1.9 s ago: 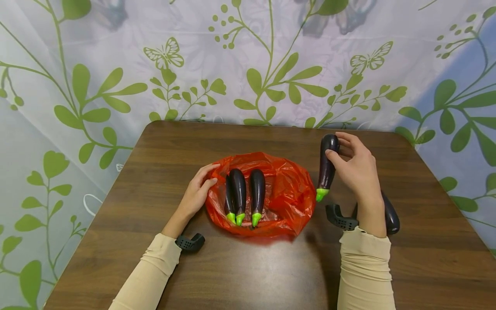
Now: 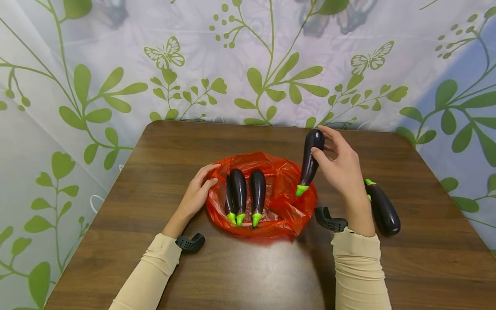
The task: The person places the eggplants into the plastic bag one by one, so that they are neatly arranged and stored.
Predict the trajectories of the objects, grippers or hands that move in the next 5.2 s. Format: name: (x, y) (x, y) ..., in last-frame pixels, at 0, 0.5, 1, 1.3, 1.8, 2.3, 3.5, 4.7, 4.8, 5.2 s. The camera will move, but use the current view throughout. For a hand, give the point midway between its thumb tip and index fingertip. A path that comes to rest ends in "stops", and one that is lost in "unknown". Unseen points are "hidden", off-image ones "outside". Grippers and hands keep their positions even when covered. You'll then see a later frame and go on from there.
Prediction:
dark purple eggplant with green stem: (311, 160) (299, 161) (286, 162) (276, 169) (269, 180) (269, 187) (267, 191) (265, 196) stops
right hand: (320, 138) (308, 139) (294, 143) (282, 149) (274, 160) (271, 165) (266, 177) stops

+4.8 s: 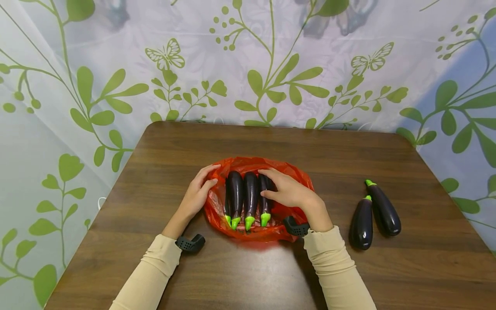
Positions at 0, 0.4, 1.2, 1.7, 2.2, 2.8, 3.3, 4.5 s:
right hand: (264, 182) (265, 181) (266, 179) (268, 178) (271, 177) (280, 173) (288, 170) (307, 165)

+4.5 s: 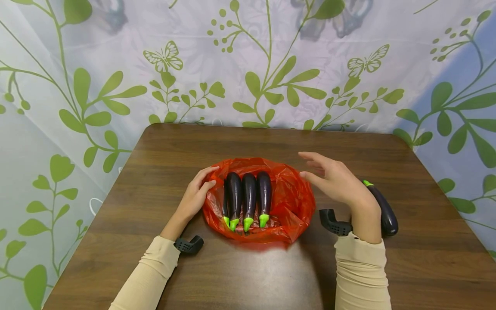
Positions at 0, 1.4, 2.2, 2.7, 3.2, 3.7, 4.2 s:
right hand: (305, 166) (329, 161) (349, 160) (360, 162) (370, 165) (377, 173) (379, 179)

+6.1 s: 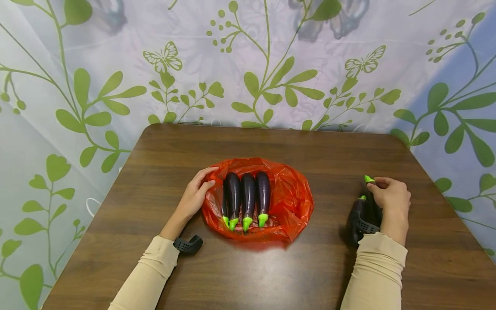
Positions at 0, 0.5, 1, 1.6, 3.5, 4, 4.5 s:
dark purple eggplant with green stem: (377, 203) (381, 196) (382, 189) (380, 182) (369, 169) (361, 166) (352, 164)
right hand: (379, 182) (385, 173) (389, 164) (385, 155) (372, 143) (365, 142) (356, 140)

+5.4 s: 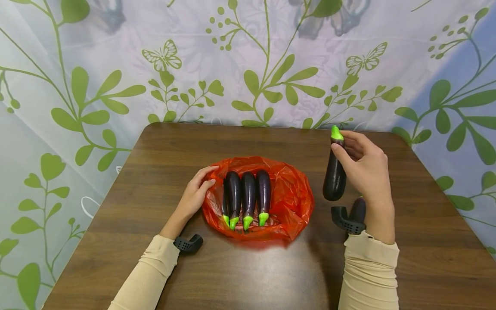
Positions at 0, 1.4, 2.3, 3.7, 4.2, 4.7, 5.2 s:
dark purple eggplant with green stem: (336, 166) (304, 176) (276, 192) (272, 201) (274, 198) (276, 201) (278, 203)
right hand: (340, 139) (305, 152) (276, 168) (272, 177) (278, 175) stops

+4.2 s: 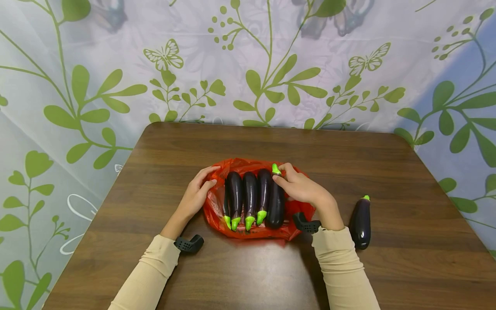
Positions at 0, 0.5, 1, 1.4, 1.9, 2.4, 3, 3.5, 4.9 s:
right hand: (280, 176) (279, 177) (279, 178) (278, 177) (279, 176) (282, 174) (288, 171) (293, 171) (319, 166)

